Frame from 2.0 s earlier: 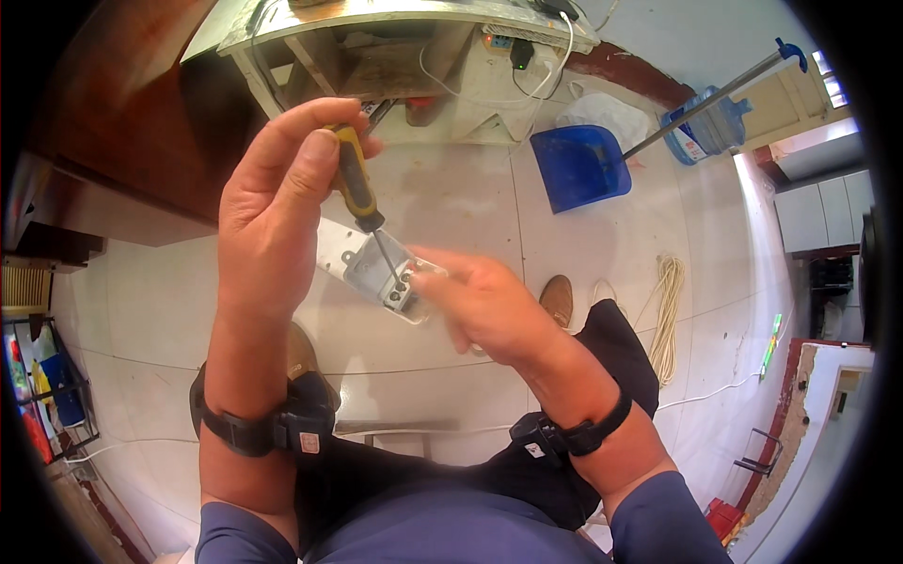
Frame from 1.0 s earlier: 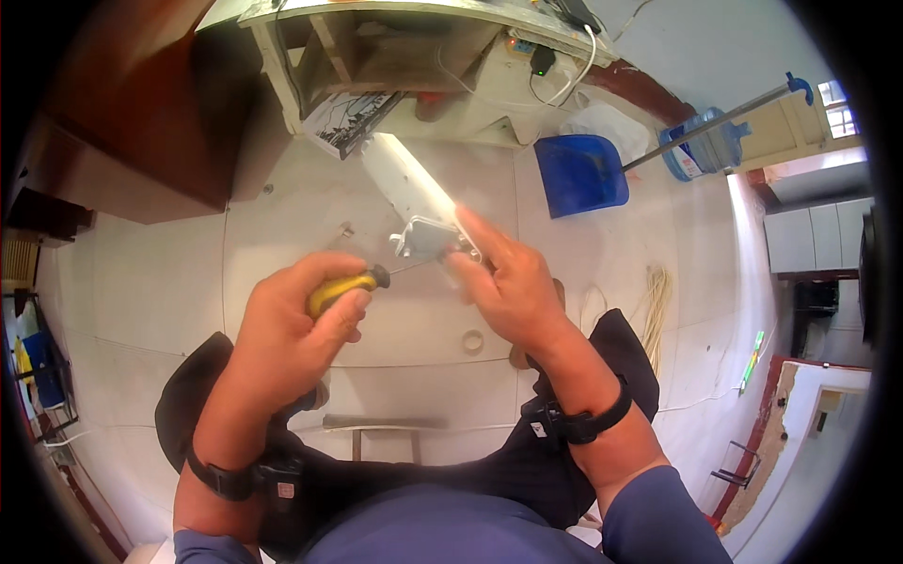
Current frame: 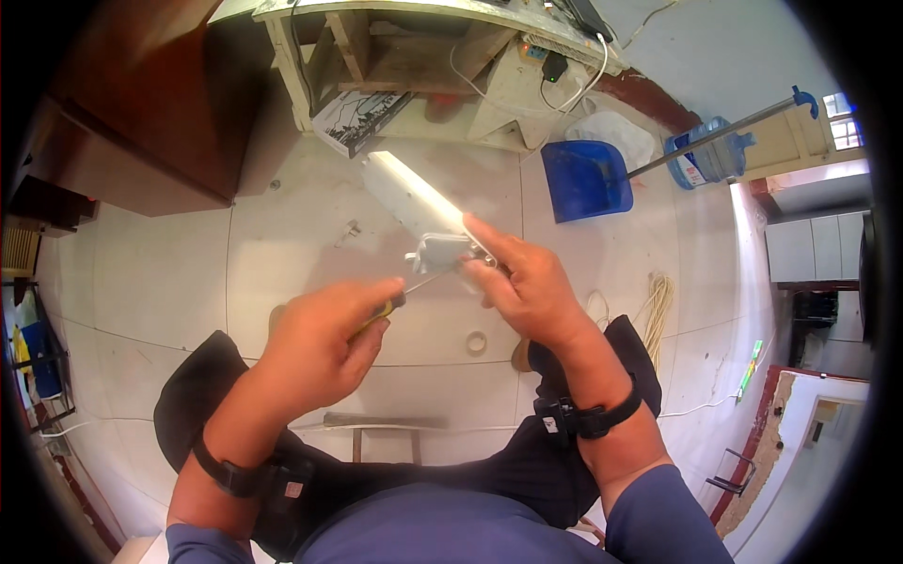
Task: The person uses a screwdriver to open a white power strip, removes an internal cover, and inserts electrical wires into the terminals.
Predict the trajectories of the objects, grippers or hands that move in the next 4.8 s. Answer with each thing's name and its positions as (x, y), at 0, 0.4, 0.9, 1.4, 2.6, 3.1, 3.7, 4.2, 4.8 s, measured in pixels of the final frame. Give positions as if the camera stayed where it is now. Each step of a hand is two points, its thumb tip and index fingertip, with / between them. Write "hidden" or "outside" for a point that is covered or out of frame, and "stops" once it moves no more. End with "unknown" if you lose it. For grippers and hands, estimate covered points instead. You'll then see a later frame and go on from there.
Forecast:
left hand: (383, 316)/(407, 279) (384, 296)/(398, 283) (390, 306)/(400, 280) (392, 291)/(406, 287) (398, 287)/(414, 286) (407, 295)/(418, 292) (404, 295)/(411, 285) (399, 286)/(408, 287) (408, 297)/(413, 288)

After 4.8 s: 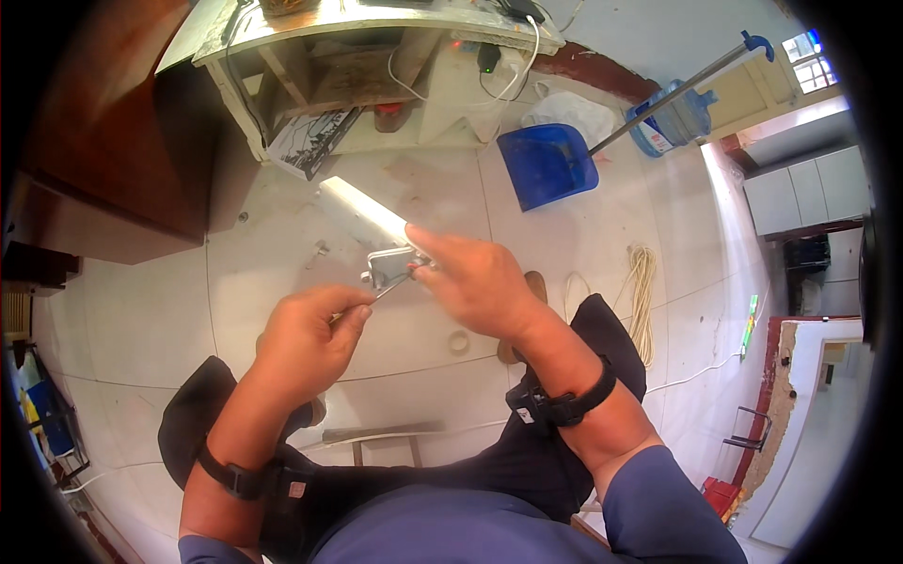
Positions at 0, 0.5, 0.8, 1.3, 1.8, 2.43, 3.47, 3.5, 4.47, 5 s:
white power strip: (374, 226) (375, 229) (376, 228) (369, 220) (366, 218) (378, 232) (395, 200) (391, 201) (300, 227) (295, 227)
yellow and black screwdriver: (353, 309) (362, 306) (367, 303) (356, 306) (355, 321) (365, 312) (294, 273) (291, 274) (306, 291) (309, 297)
left hand: (362, 308)/(367, 298) (362, 309)/(366, 299) (360, 309)/(367, 300) (352, 294)/(358, 278) (354, 295)/(367, 301) (375, 307)/(377, 306) (327, 251)/(321, 238) (321, 243)/(315, 237) (269, 195)/(320, 192) (288, 201)/(318, 196)
right hand: (423, 272)/(413, 228) (424, 271)/(415, 228) (425, 270)/(415, 228) (424, 272)/(416, 229) (432, 271)/(411, 224) (430, 274)/(417, 234) (442, 223)/(431, 207) (443, 221)/(429, 207) (387, 289)/(371, 248) (379, 289)/(381, 271)

